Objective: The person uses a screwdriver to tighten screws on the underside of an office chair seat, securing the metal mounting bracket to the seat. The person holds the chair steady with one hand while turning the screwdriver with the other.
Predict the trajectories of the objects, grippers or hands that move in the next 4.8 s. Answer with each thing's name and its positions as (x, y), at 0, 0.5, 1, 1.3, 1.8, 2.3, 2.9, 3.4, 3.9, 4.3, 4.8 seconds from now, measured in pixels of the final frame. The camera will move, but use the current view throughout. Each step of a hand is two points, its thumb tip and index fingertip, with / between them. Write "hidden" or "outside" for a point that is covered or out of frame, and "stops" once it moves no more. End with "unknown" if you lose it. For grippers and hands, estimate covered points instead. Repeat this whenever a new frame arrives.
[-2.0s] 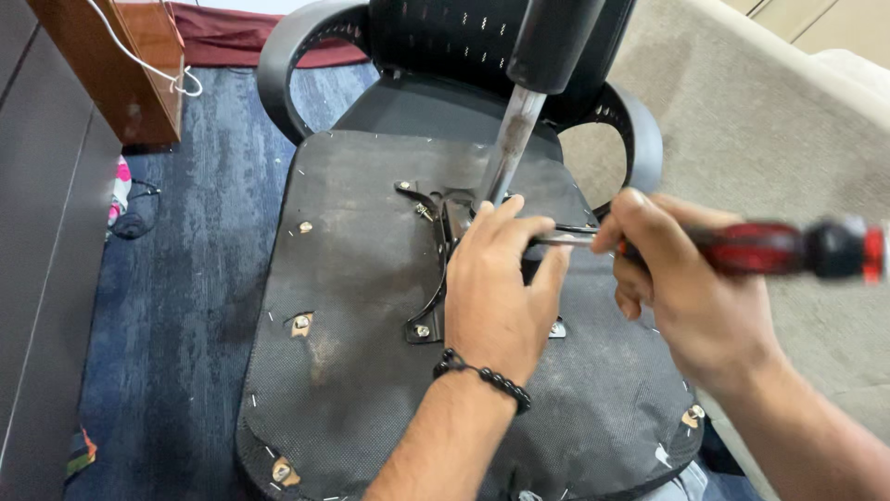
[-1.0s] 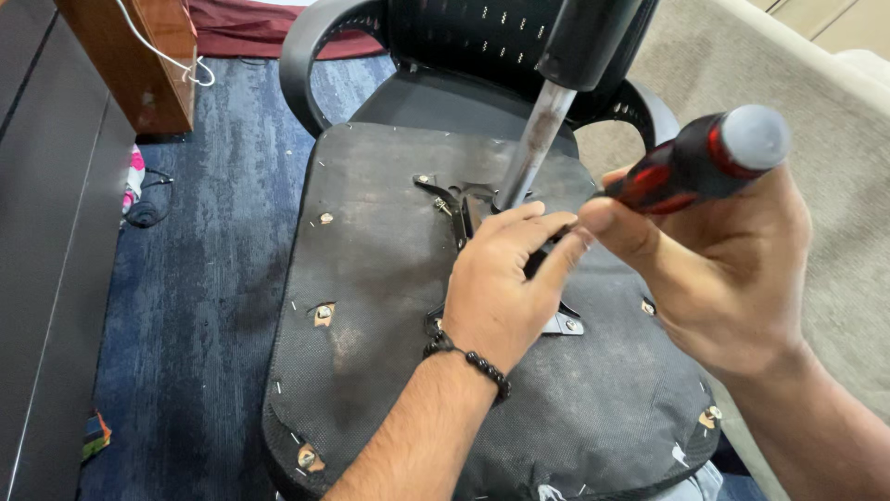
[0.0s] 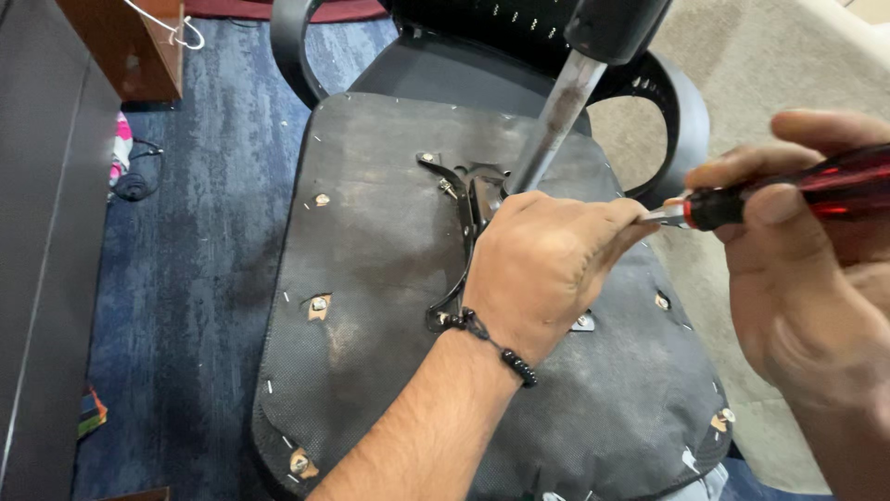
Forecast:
red and black screwdriver: (758, 199) (704, 248) (704, 243) (728, 201) (720, 227) (713, 237) (693, 183) (702, 170) (700, 188) (708, 164) (734, 161)
left hand: (653, 235)/(642, 220) (623, 242)/(626, 215) (610, 235)/(615, 207) (617, 227)/(613, 208) (619, 239)/(615, 215) (618, 237)/(629, 207) (633, 220)/(605, 215) (685, 216)/(665, 198) (686, 194)/(662, 222) (674, 156)/(658, 215) (709, 190)/(662, 206)
right hand: (777, 194)/(788, 126) (705, 294)/(698, 229) (678, 286)/(696, 219) (689, 215)/(692, 209) (648, 247)/(684, 202) (627, 248)/(647, 230) (724, 180)/(665, 143) (702, 130)/(672, 144) (731, 132)/(691, 139) (747, 153)/(703, 154) (778, 142)/(721, 139)

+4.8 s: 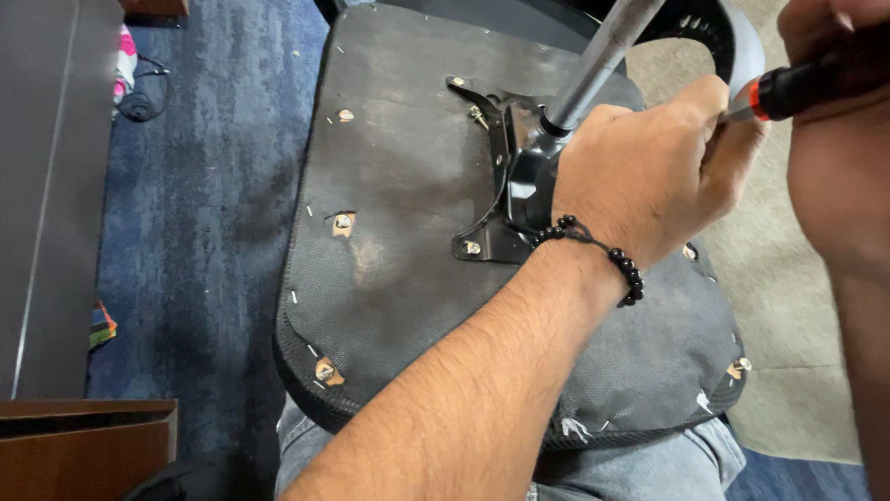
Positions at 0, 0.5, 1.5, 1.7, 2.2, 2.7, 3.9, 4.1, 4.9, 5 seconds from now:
red and black screwdriver: (800, 88) (771, 65) (795, 95) (796, 93) (782, 115) (790, 144) (727, 303) (711, 237) (748, 235) (741, 227)
left hand: (765, 123)/(710, 142) (762, 89)/(712, 141) (762, 124)/(725, 151) (761, 123)/(717, 153) (754, 127)/(700, 167) (753, 152)/(703, 171) (721, 186)/(685, 199) (720, 183)/(697, 185) (755, 150)/(672, 186) (751, 156)/(669, 180)
right hand: (857, 60)/(789, 63) (853, 77)/(789, 73) (888, 75)/(814, 55) outside/(822, 52) outside/(827, 77) outside/(863, 132) (712, 300)/(700, 299) (754, 309)/(742, 312) (866, 266)/(799, 252) (867, 259)/(784, 268)

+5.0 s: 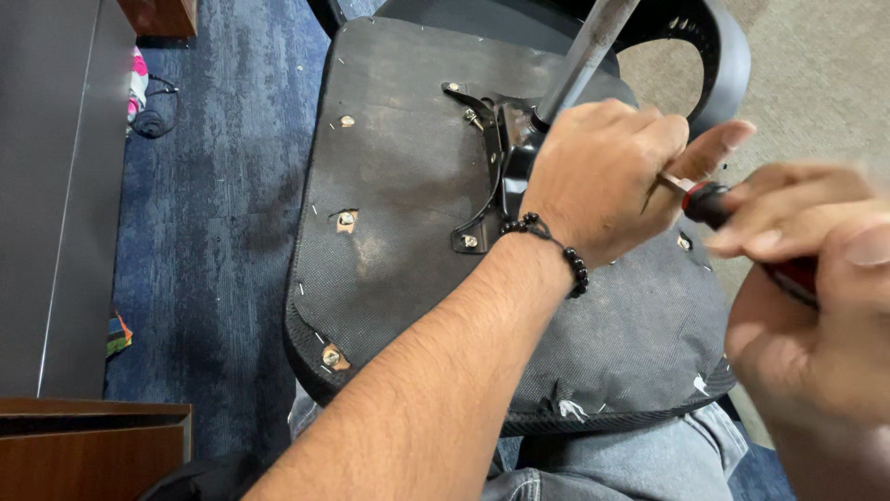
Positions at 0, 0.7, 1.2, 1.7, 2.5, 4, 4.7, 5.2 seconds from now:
red and black screwdriver: (723, 212) (637, 276) (714, 159) (741, 233) (732, 365) (694, 296) (720, 251) (730, 278)
black office chair seat with metal bracket and post: (506, 216) (506, 216) (506, 216) (506, 216) (532, 217) (489, 188) (497, 203) (487, 195)
left hand: (733, 145)/(659, 173) (686, 157)/(640, 167) (635, 200)/(557, 103) (583, 183)/(515, 163) (386, 156)/(339, 202) (291, 117)/(302, 161) (325, 217)/(347, 258) (211, 126)/(200, 204)
right hand: (839, 235)/(766, 249) (579, 308)/(600, 295) (842, 177)/(765, 179) (824, 217)/(792, 244) (750, 276)/(740, 290) (679, 217)/(696, 211) (688, 184)/(688, 164) (710, 206)/(709, 194)

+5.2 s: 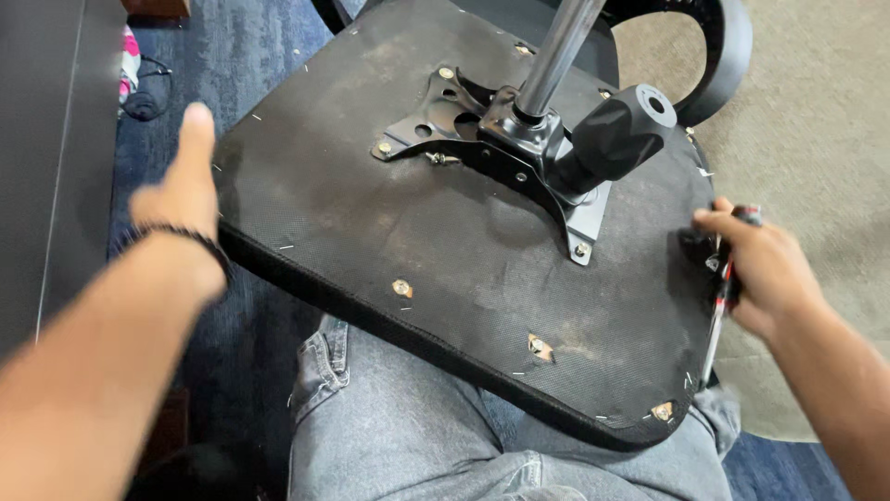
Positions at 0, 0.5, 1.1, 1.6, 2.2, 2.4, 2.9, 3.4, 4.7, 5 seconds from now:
red and black screwdriver: (725, 289) (724, 281) (769, 249) (677, 207) (644, 301) (609, 306) (560, 290) (567, 279) (567, 291) (568, 291)
left hand: (222, 111)/(209, 187) (281, 186)/(233, 239) (312, 199)/(244, 219) (518, 211)/(480, 176) (560, 209)/(518, 237) (565, 198)/(538, 217) (562, 207)/(529, 215) (555, 198)/(532, 209) (556, 182)/(528, 204) (557, 183)/(530, 207)
right hand: (707, 216)/(708, 205) (678, 218)/(679, 220) (756, 185)/(763, 189) (772, 157)/(759, 143) (718, 322)/(690, 335) (664, 339)/(628, 343) (587, 308)/(559, 332) (562, 282)/(551, 309) (576, 266)/(555, 284) (573, 271)/(559, 286)

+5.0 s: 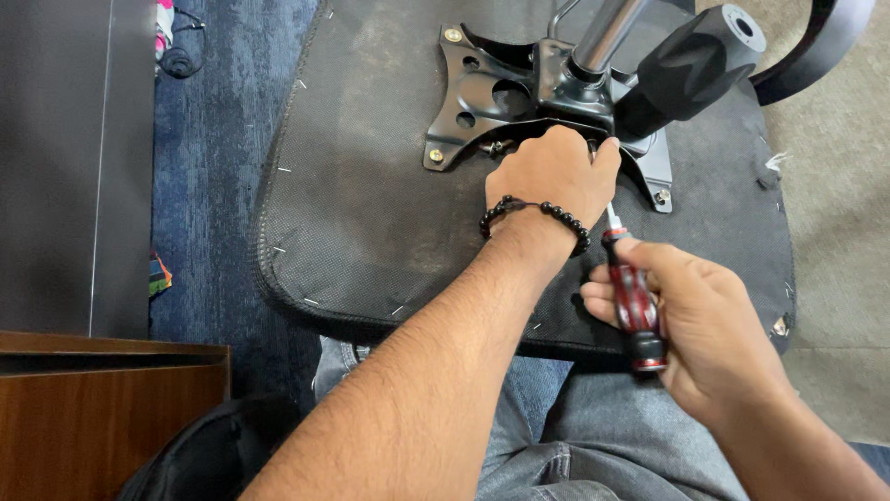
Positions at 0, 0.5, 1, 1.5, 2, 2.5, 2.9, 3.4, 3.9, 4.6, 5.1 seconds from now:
red and black screwdriver: (624, 267) (614, 263) (606, 263) (617, 259) (613, 256) (626, 262) (622, 266) (631, 269) (653, 237) (652, 244) (650, 252)
left hand: (614, 144)/(577, 170) (608, 140)/(574, 162) (614, 139)/(575, 173) (608, 137)/(576, 170) (599, 136)/(575, 169) (605, 137)/(574, 168) (600, 139)/(575, 182) (617, 147)/(582, 172) (630, 155)/(609, 199) (629, 163)/(614, 211) (628, 165)/(604, 205)
right hand: (632, 246)/(612, 262) (606, 261)/(597, 273) (588, 286)/(578, 271) (617, 273)/(611, 261) (618, 271)/(598, 256) (645, 251)/(596, 260) (646, 240)/(590, 258) (652, 262)/(611, 288) (684, 219)/(672, 246) (661, 239)/(632, 251) (645, 245)/(629, 275)

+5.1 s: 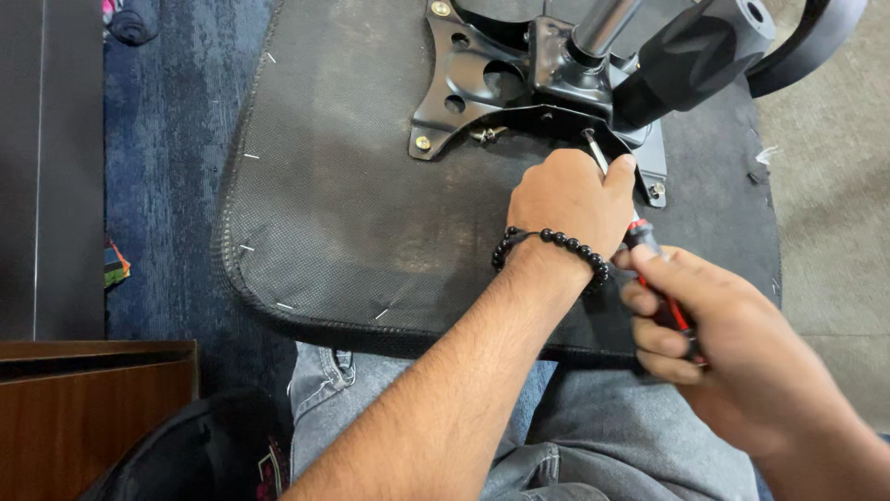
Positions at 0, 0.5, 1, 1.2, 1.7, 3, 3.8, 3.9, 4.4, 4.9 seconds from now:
red and black screwdriver: (647, 250) (642, 261) (631, 255) (624, 255) (632, 254) (615, 257) (603, 258) stops
left hand: (625, 158)/(598, 199) (616, 151)/(590, 191) (608, 150)/(590, 186) (602, 155)/(603, 202) (604, 154)/(598, 198) (583, 188)/(540, 137) (564, 185)/(545, 155) (544, 174)/(522, 139) (544, 213)/(531, 194) (528, 202)/(503, 210)
right hand: (641, 243)/(624, 274) (651, 238)/(632, 265) (621, 261)/(605, 277) (603, 261)/(599, 270) (645, 223)/(607, 250) (610, 254)/(583, 271) (616, 242)/(585, 263) (621, 239)/(583, 260) (607, 255)/(576, 268) (630, 246)/(573, 256)

